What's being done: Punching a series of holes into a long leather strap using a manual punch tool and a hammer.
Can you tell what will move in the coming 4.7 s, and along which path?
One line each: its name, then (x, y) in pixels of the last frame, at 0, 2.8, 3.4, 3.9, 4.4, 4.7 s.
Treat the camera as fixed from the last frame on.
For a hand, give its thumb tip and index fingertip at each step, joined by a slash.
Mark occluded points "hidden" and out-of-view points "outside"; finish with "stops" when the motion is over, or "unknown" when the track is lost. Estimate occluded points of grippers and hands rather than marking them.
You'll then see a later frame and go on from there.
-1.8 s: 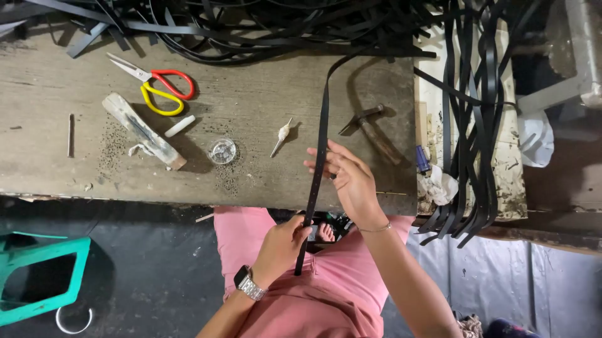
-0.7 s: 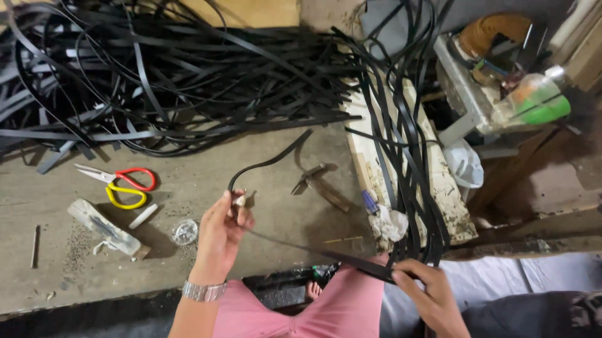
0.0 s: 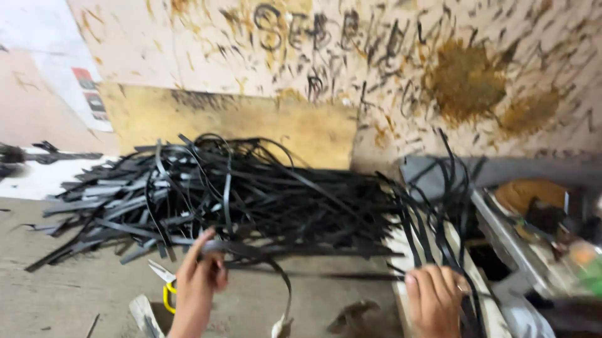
long black leather strap: hidden hidden hidden (436, 334) (328, 292) (311, 292)
left hand: (211, 258)/(212, 228) outside outside outside outside outside

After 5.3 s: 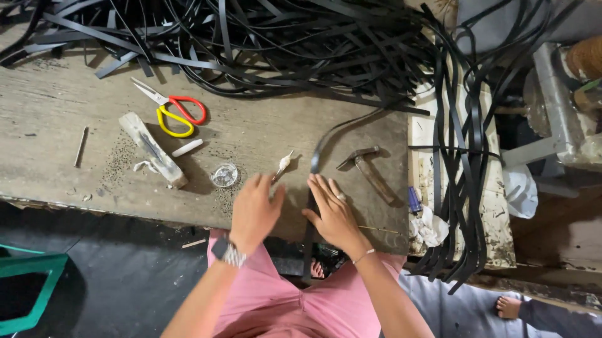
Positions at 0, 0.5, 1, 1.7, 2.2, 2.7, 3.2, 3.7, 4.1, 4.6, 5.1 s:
metal punch with white wrapped grip: (283, 163) (282, 155) (283, 175) (281, 178) (291, 184) (299, 185) (300, 185) (304, 197) (308, 200) stops
wooden-handled hammer: (370, 174) (370, 174) (370, 174) (370, 174) (370, 174) (370, 174) (370, 174) (370, 174) (371, 171) (344, 206) (358, 196)
left hand: (282, 188)/(278, 181) (285, 160)/(281, 155) (284, 178)/(285, 166) (281, 182)/(283, 169) (292, 188)/(295, 174) (298, 188)/(302, 177) (298, 189)/(303, 179) (305, 200)/(309, 193) (306, 203)/(314, 195) stops
right hand: (299, 210)/(307, 180) (294, 222)/(297, 183) (289, 223)/(303, 178) (292, 223)/(304, 177) (294, 221)/(302, 187) (294, 222)/(302, 184) (292, 221)/(302, 185) (318, 204)/(322, 184) (370, 182)/(379, 180) (350, 225)/(356, 224) (357, 209)/(365, 214)

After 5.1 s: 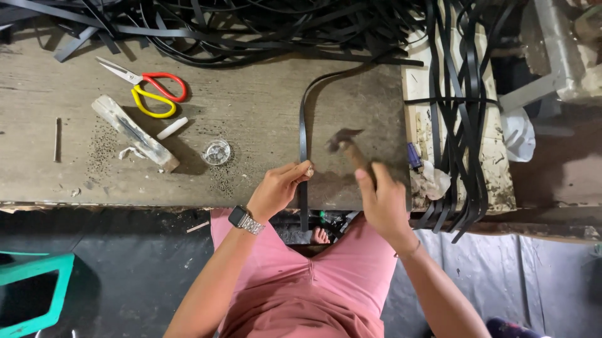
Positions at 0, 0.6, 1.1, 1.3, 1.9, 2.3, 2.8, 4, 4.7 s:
metal punch with white wrapped grip: (309, 172) (304, 165) (294, 153) (296, 155) (300, 159) (306, 164) (307, 167) (301, 159) (296, 154)
wooden-handled hammer: (357, 160) (363, 141) (363, 141) (363, 141) (363, 141) (362, 140) (338, 164) (369, 135) (369, 135)
left hand: (305, 175)/(312, 166) (305, 167)/(307, 155) (296, 157)/(298, 145) (297, 159)/(299, 147) (299, 163)/(300, 151) (301, 168)/(308, 159) (300, 170)/(309, 162) (298, 163)/(302, 152) (299, 158)/(297, 145)
right hand: (358, 173)/(366, 177) (297, 189)/(306, 160) (295, 197)/(302, 161) (295, 196)/(303, 162) (295, 198)/(305, 163) (361, 155)/(376, 148) (341, 184)/(353, 191) (296, 185)/(304, 151) (296, 191)/(302, 156)

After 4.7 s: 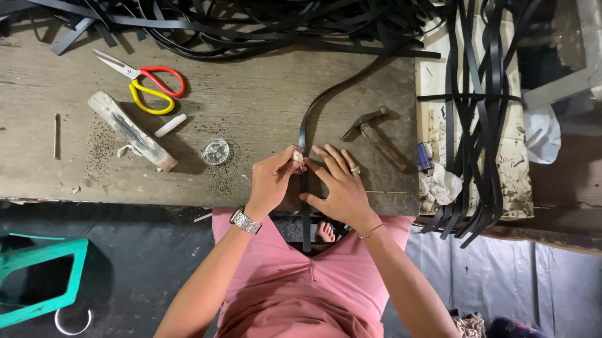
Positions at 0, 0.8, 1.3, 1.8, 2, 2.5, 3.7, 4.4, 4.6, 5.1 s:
metal punch with white wrapped grip: (298, 157) (308, 168) (309, 170) (308, 172) (307, 170) (291, 146) (309, 163) stops
wooden-handled hammer: (377, 139) (379, 141) (345, 175) (361, 160) (377, 142) (372, 146) (370, 144) (371, 163) (335, 166) (370, 146)
left hand: (301, 162)/(300, 147) (305, 170)/(311, 161) (304, 173)/(312, 168) (303, 173)/(311, 167) (305, 173)/(311, 166) (292, 154)/(291, 139) (303, 166)/(311, 156) stops
right hand: (297, 196)/(305, 160) (378, 151)/(392, 147) (349, 193)/(361, 187) (358, 175)/(368, 166) (373, 155)/(386, 144) (300, 188)/(307, 160) (363, 154)/(379, 140) (363, 180)/(365, 166) (334, 181)/(342, 163) (362, 160)/(365, 143)

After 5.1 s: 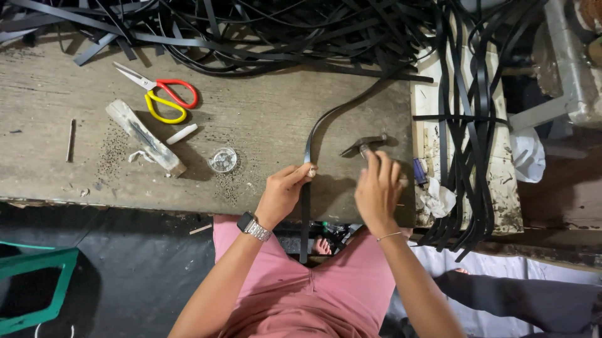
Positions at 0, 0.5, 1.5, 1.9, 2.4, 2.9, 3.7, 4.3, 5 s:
metal punch with white wrapped grip: (311, 173) (290, 154) (298, 162) (299, 162) (300, 163) (308, 170) (310, 174) (310, 172) (294, 158)
wooden-handled hammer: (369, 158) (373, 159) (373, 159) (373, 159) (373, 159) (373, 159) (337, 170) (360, 161) (371, 153)
left hand: (304, 176)/(313, 165) (288, 159)/(289, 144) (297, 167)/(298, 151) (299, 167)/(301, 153) (297, 167)/(301, 155) (304, 173)/(309, 161) (306, 178)/(311, 167) (303, 176)/(310, 164) (293, 162)/(295, 152)
right hand: (361, 171)/(364, 155) (304, 201)/(313, 167) (302, 208)/(305, 171) (302, 208)/(306, 171) (303, 208)/(306, 172) (340, 182)/(336, 168) (339, 190)/(349, 187) (355, 176)/(365, 165) (299, 196)/(309, 164)

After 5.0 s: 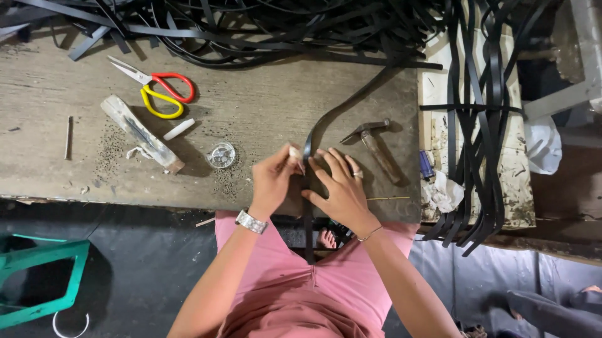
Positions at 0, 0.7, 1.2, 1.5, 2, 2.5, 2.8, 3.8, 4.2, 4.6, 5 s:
metal punch with white wrapped grip: (295, 155) (297, 155) (306, 162) (308, 162) (309, 168) (309, 164) (308, 162) (297, 156) (304, 162) (309, 163) (310, 167)
wooden-handled hammer: (375, 149) (375, 149) (375, 149) (377, 148) (338, 168) (349, 163) (371, 152) (374, 154) (374, 154) (376, 152) (336, 170)
left hand: (295, 159)/(296, 149) (294, 160)/(293, 146) (306, 165)/(308, 154) (304, 166)/(310, 154) (306, 168)/(311, 157) (305, 169)/(309, 156) (304, 166)/(310, 153) (295, 160)/(293, 146) (301, 165)/(305, 154) (301, 168)/(309, 156) (304, 170)/(310, 161)
right hand: (301, 195)/(311, 161) (301, 199)/(308, 165) (316, 189)/(326, 160) (376, 161)/(388, 155) (338, 185)/(351, 175) (344, 179)/(357, 178) (356, 170)/(367, 151) (300, 201)/(307, 167) (304, 198)/(312, 170) (369, 163)/(381, 160) (335, 187)/(348, 186)

